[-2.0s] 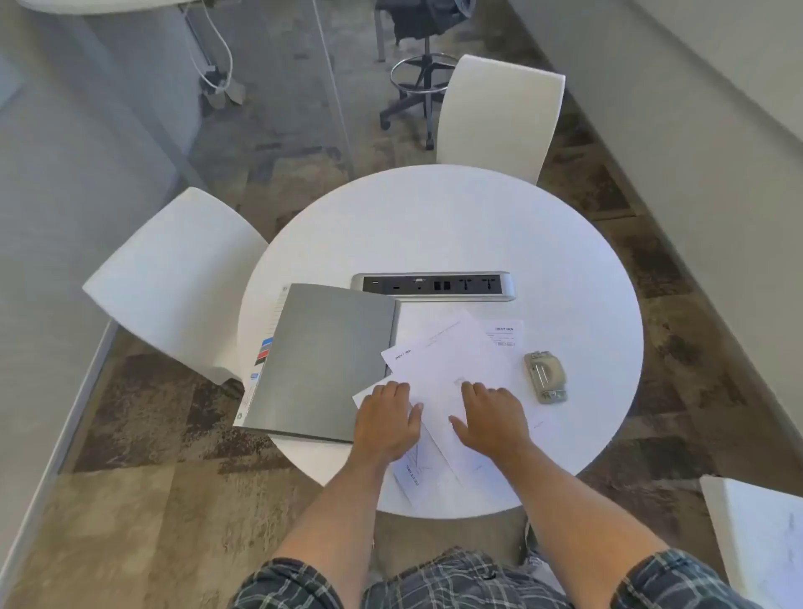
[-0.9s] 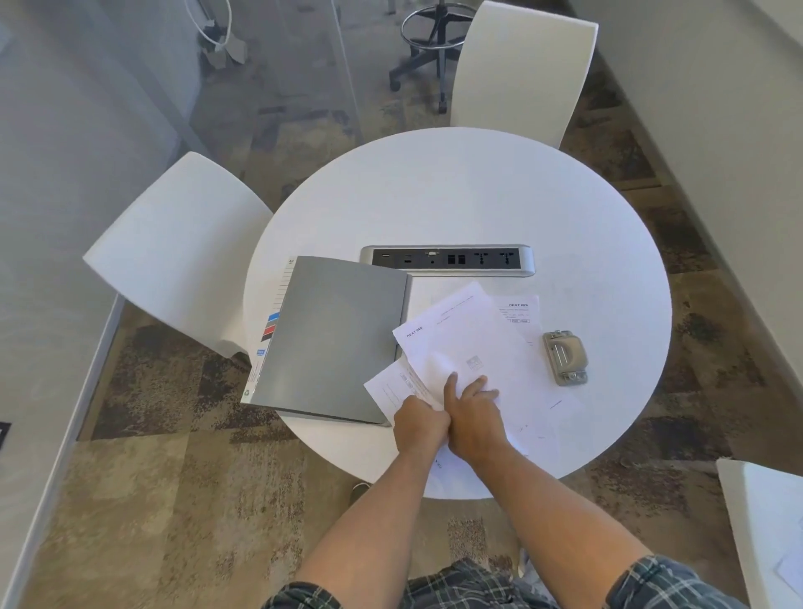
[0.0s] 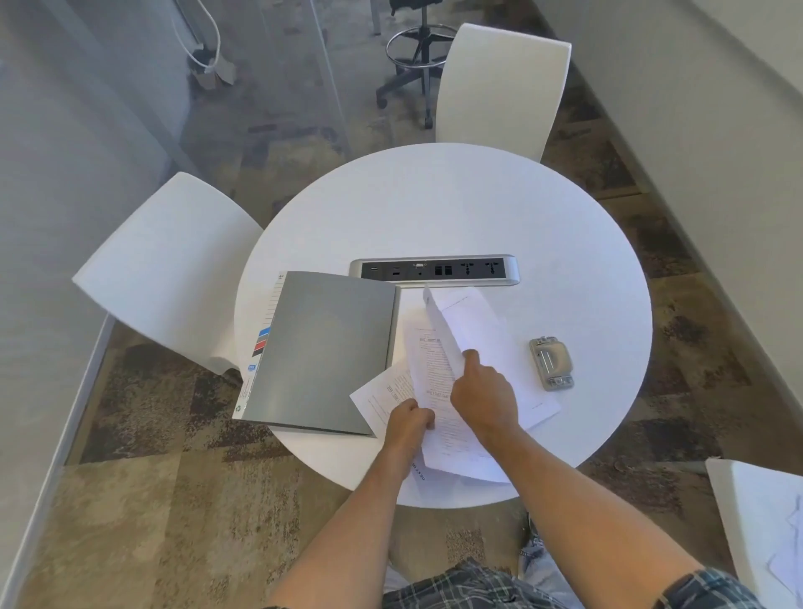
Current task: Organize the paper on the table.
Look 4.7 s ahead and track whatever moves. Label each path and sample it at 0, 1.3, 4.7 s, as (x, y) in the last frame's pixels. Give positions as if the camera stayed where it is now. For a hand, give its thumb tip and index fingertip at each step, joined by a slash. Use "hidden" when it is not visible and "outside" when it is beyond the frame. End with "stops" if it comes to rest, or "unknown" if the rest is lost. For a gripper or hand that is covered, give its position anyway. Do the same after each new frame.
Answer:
stack of printed white papers: (458, 377) (449, 367) (434, 352)
left hand: (433, 427)/(438, 416) (416, 389)/(417, 375) (360, 317)/(403, 336)
right hand: (471, 381)/(469, 365) (509, 345)/(502, 380) (474, 343)/(477, 339)

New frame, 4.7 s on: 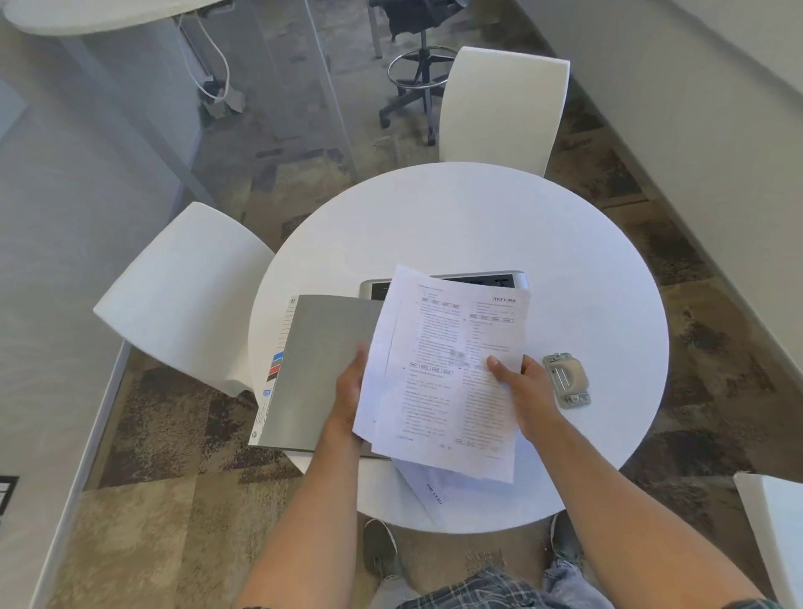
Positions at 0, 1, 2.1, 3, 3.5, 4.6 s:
stack of printed white papers: (447, 374) (424, 411) (465, 398) (460, 355) (472, 318) (474, 354)
left hand: (373, 342)/(415, 359) (403, 382)/(397, 375) (446, 385)/(441, 371) (438, 345)/(428, 333) (441, 362)/(436, 319) (446, 361)/(441, 353)
right hand: (487, 364)/(489, 359) (510, 407)/(531, 386) (525, 368)/(518, 358) (562, 298)/(513, 315) (500, 342)/(500, 322) (500, 361)/(504, 347)

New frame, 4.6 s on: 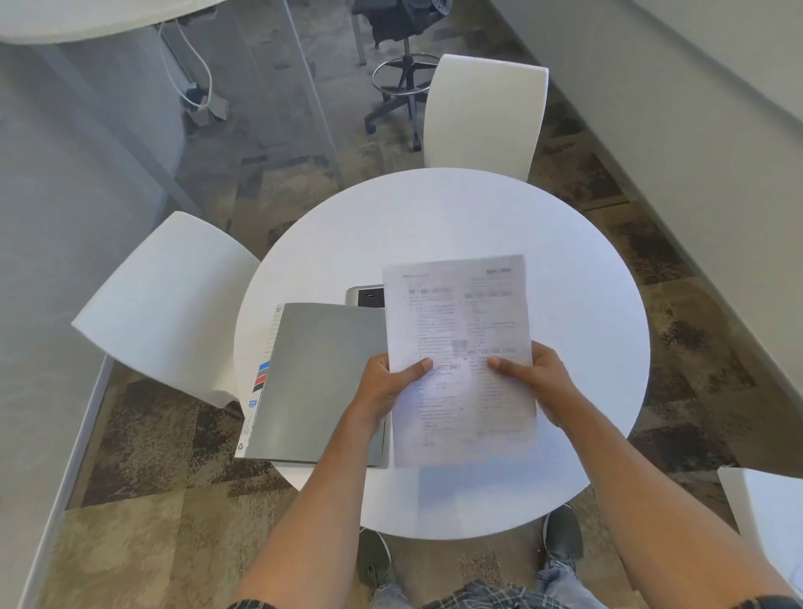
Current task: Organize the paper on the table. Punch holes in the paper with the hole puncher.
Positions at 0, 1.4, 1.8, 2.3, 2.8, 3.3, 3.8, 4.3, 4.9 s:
stack of printed white papers: (459, 359) (460, 410) (461, 412) (470, 403) (459, 406) (467, 401) stops
gray metal hole puncher: hidden (548, 380) (538, 381) (536, 379) (524, 384) (526, 383) (519, 385) stops
left hand: (431, 367)/(427, 358) (407, 407)/(407, 408) (410, 412)/(407, 416) (419, 406)/(413, 404) (407, 409)/(401, 410) (415, 407)/(410, 405) (415, 406)/(409, 406) (413, 401)/(409, 403) (412, 397)/(410, 398)
right hand: (485, 365)/(489, 351) (563, 374)/(562, 379) (542, 372)/(553, 378) (541, 372)/(545, 374) (528, 381)/(536, 382) (531, 380)/(538, 383) (524, 383)/(529, 386) (521, 377)/(527, 386) (520, 380)/(529, 394)

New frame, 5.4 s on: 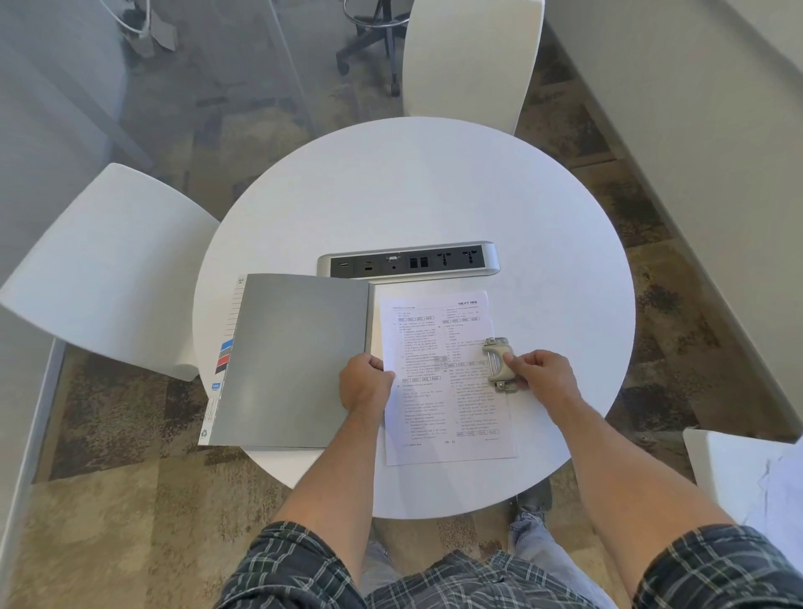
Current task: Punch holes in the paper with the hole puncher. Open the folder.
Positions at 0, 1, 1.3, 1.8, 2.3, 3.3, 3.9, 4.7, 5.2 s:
stack of printed white papers: (444, 377) (443, 374) (444, 373) (443, 376) (445, 377) (470, 367) (460, 369) (458, 362) (458, 362)
gray metal hole puncher: (499, 364) (501, 365) (501, 364) (524, 364) (525, 362) hidden hidden (530, 364) (530, 364)
gray ring binder folder: (290, 359) (290, 359) (290, 359) (290, 359) (290, 359) (292, 361) (291, 357) (317, 384) (276, 388)
left hand: (391, 377)/(385, 372) (387, 377)/(382, 372) (388, 377)/(382, 371) (387, 377)/(383, 370) (390, 377)/(385, 374) (383, 413)/(366, 377) (335, 443)/(352, 383) (219, 451)/(207, 395) (113, 499)/(4, 521)
right hand: (504, 357)/(516, 373) (497, 357)/(528, 386) (497, 355)/(525, 374) (534, 358)/(542, 381) (527, 360)/(540, 350) (523, 353)/(521, 355) (490, 365)/(512, 339) (394, 388)/(401, 386) (417, 390)/(419, 393)

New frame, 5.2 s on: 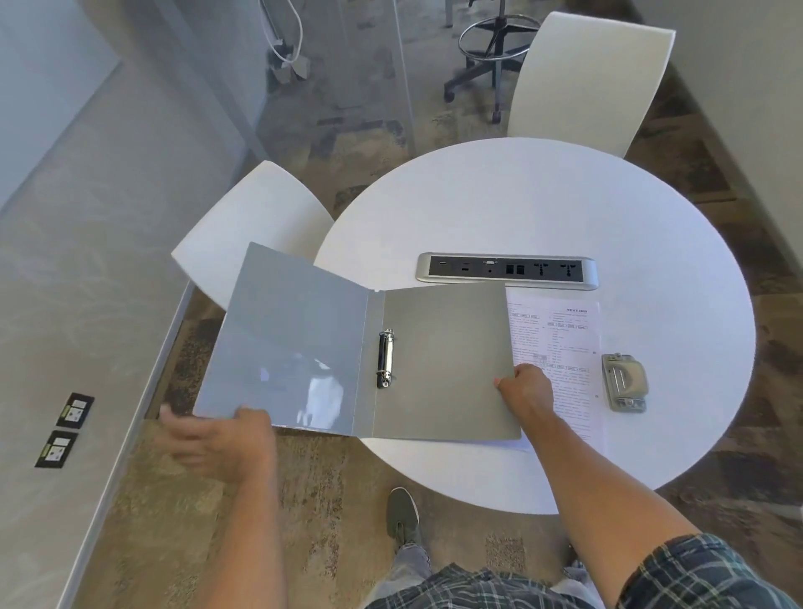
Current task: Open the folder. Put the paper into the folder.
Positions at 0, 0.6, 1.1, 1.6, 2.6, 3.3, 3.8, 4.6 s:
left hand: (248, 415)/(179, 409) (414, 401)/(388, 352) (383, 376)/(391, 360) (388, 375)/(394, 363) (392, 376)/(397, 374) (387, 381)/(388, 380) (383, 379)/(386, 374) (406, 389)/(392, 368)
right hand: (503, 385)/(504, 389) (504, 389)/(518, 386) (503, 390)/(529, 381) (548, 398)/(613, 413) (456, 368)/(458, 347) (410, 396)/(398, 378) (411, 391)/(401, 374) (552, 389)/(607, 403)

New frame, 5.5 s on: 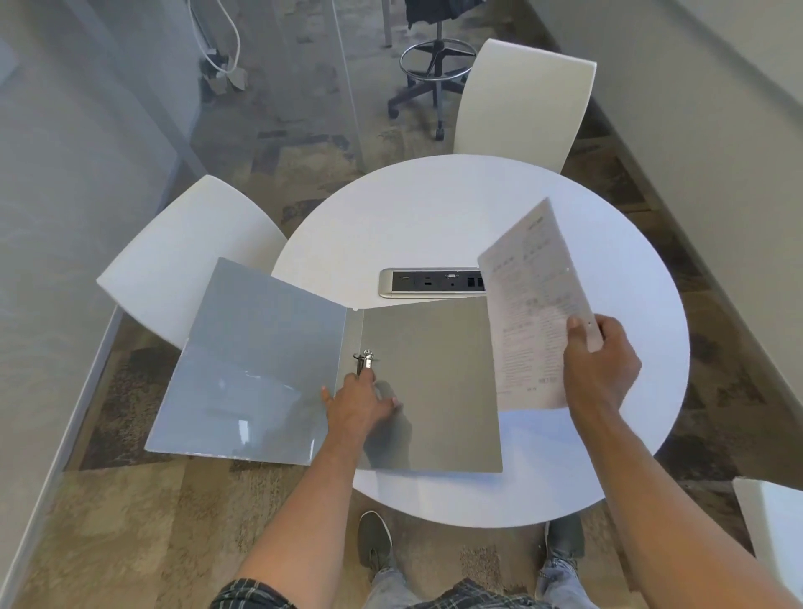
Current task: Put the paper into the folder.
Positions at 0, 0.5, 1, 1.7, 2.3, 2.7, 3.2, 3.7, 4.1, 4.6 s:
stack of printed white papers: (537, 314) (536, 268) (401, 367) (321, 372) (359, 315) (397, 362) (424, 388) (418, 384) stops
gray ring binder folder: (351, 377) (347, 381) (304, 375) (304, 375) (304, 375) (304, 375) (343, 379) (333, 371) stops
left hand: (395, 399)/(370, 377) (394, 402)/(368, 381) (335, 357)/(360, 377) (302, 361)/(291, 338) (364, 357)/(362, 319) (439, 391)/(415, 361) (352, 367)/(353, 364) (368, 355)/(362, 363) (371, 364)/(361, 362) (375, 366)/(366, 363)
right hand: (578, 318)/(579, 322) (611, 275)/(606, 281) (450, 357)/(449, 364) (389, 395)/(400, 378) (359, 344)/(351, 350) (417, 373)/(408, 353) (454, 383)/(450, 367) (450, 376)/(449, 365) stops

